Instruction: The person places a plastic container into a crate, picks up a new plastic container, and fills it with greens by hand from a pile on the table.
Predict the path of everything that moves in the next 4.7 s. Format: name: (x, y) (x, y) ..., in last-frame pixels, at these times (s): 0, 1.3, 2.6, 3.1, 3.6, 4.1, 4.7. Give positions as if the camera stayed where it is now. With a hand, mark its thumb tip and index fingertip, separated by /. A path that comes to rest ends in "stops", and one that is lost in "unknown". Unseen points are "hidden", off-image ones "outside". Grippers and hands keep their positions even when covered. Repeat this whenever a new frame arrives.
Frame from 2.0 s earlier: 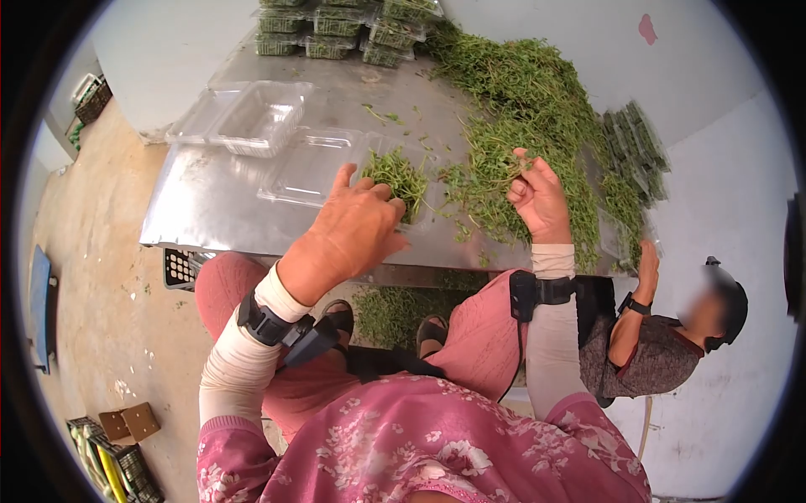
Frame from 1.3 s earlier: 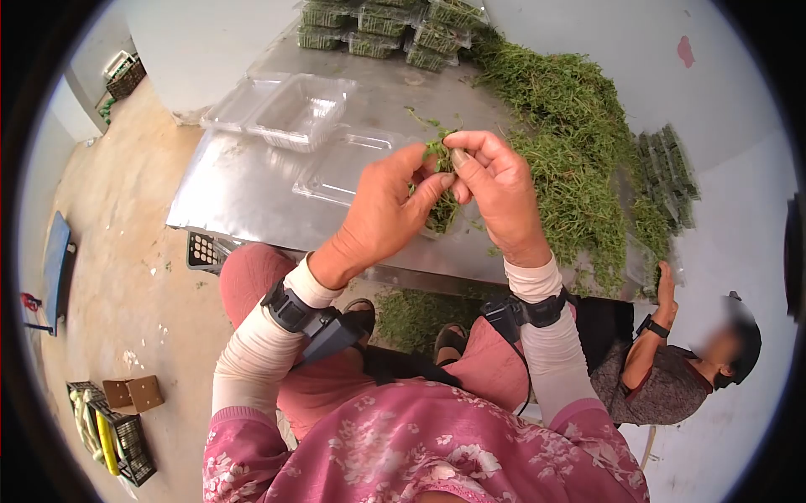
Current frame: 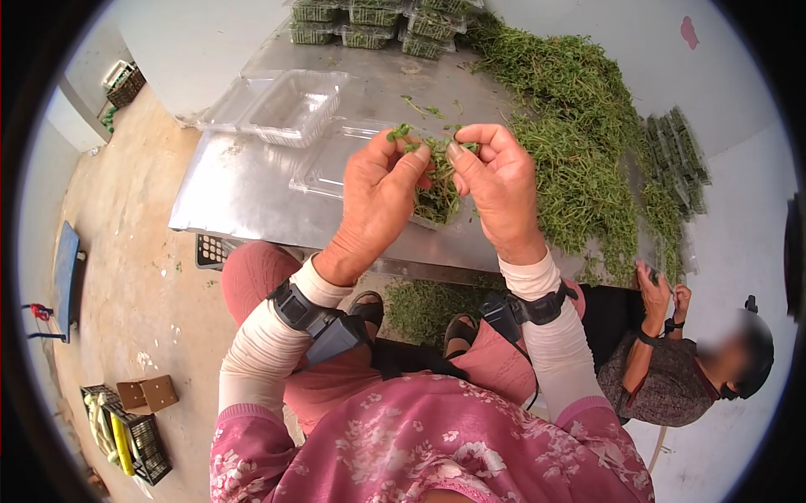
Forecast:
leafy green sprig bunch: (426, 141) (460, 138) (451, 164) (438, 172) (451, 197) hidden hidden
thin green stem: hidden hidden (393, 109) (403, 118) (403, 126) (410, 141) (413, 134)
left hand: (421, 150)/(424, 153) (446, 179)/(450, 158) (381, 131)/(380, 143) (389, 137)/(386, 149) (387, 141)/(383, 155) (393, 149)/(388, 162) (395, 144)/(390, 154)
right hand: (451, 147)/(456, 139) (493, 133)/(487, 127) (469, 138)/(466, 135) (437, 148)/(436, 146) (446, 144)/(447, 131) (412, 166)/(415, 163) (468, 157)/(463, 151)

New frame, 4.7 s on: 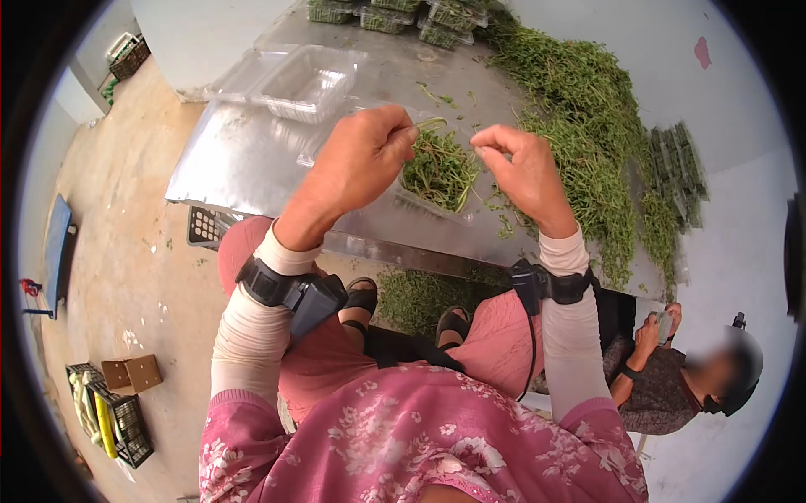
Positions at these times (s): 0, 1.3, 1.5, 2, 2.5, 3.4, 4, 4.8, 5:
left hand: (410, 133)/(403, 142) (410, 158)/(414, 141) (403, 163)/(405, 153) (409, 179)/(407, 174) (408, 167)/(406, 163) (423, 190)/(407, 175) (431, 170)/(431, 148) (428, 230)/(444, 185) (424, 226)/(445, 184)
right hand: (481, 152)/(476, 145) (480, 163)/(482, 156) (466, 179)/(469, 161) (457, 185)/(460, 174) (459, 179)/(459, 169) (457, 187)/(457, 179) (485, 170)/(482, 164) (486, 200)/(464, 195) (497, 196)/(473, 190)

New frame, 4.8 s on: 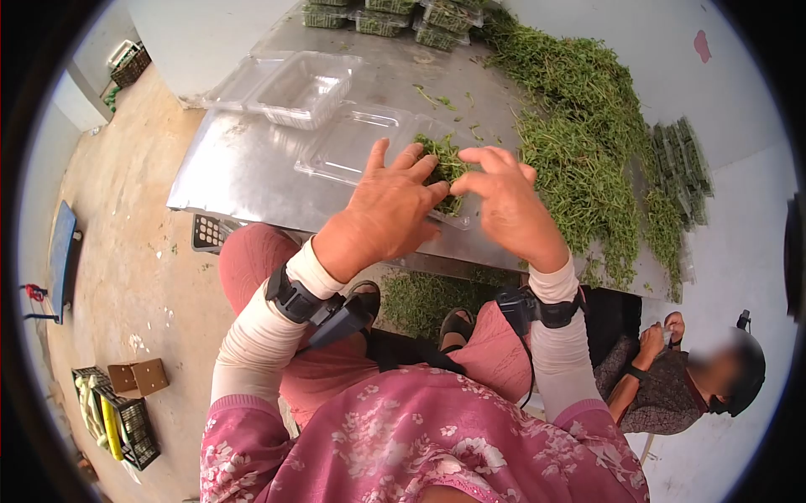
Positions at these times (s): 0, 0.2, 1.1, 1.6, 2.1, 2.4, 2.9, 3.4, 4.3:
left hand: (428, 231)/(443, 186) (424, 228)/(443, 186) (419, 223)/(443, 187) (420, 222)/(458, 175) (429, 233)/(450, 199) (425, 231)/(438, 208) (423, 230)/(438, 208) (425, 227)/(441, 206) (427, 230)/(445, 202)
right hand: (485, 200)/(463, 195) (495, 196)/(472, 191) (474, 206)/(458, 202) (562, 193)/(557, 184) (537, 188)/(540, 172) (530, 191)/(535, 178) (534, 194)/(537, 181) (531, 189)/(534, 187) (529, 203)/(528, 196)

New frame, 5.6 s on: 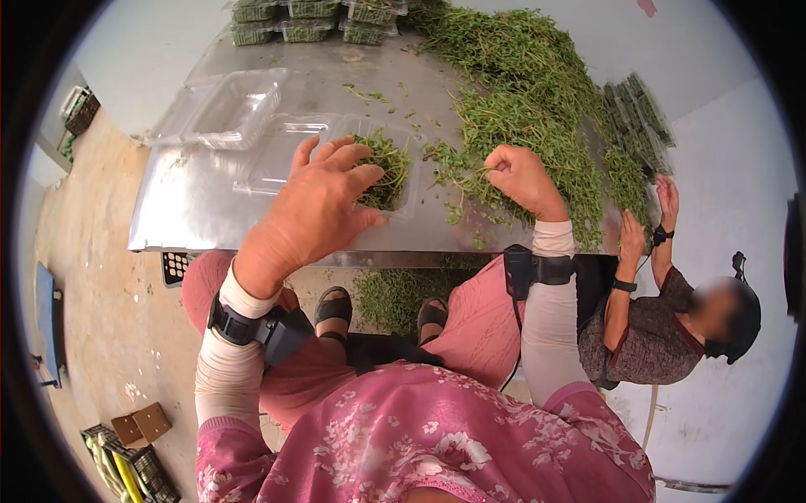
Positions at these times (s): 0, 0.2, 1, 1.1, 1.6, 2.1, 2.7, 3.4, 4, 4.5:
long green sprig: (475, 174) (479, 165) (403, 146) (408, 143) (408, 143) (405, 139) (387, 134) (390, 133) hidden hidden
left hand: (368, 217)/(377, 173) (357, 209)/(366, 164) (328, 196)/(333, 145) (336, 193)/(339, 143) (400, 235)/(390, 178) (391, 239)/(387, 190) (397, 238)/(397, 196) (390, 232)/(398, 192) (392, 229)/(406, 188) (397, 235)/(406, 186)
right hand: (489, 175)/(489, 169) (492, 169)/(492, 164) (421, 152)/(408, 134) (434, 148)/(424, 130) (456, 149)/(453, 143) (443, 150)/(420, 133) (411, 167)/(406, 166) (418, 152)/(405, 144) (397, 168)/(395, 170) (501, 157)/(501, 156)

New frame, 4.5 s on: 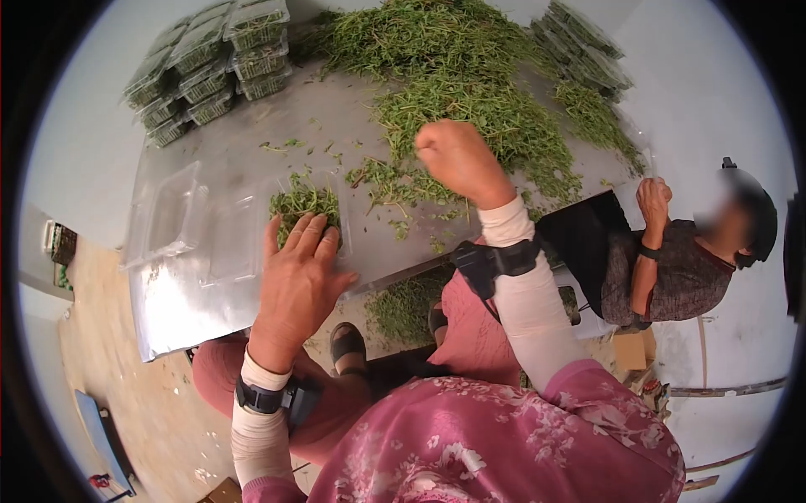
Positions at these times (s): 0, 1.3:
right hand: (424, 153)/(423, 151) (420, 130)/(417, 128)

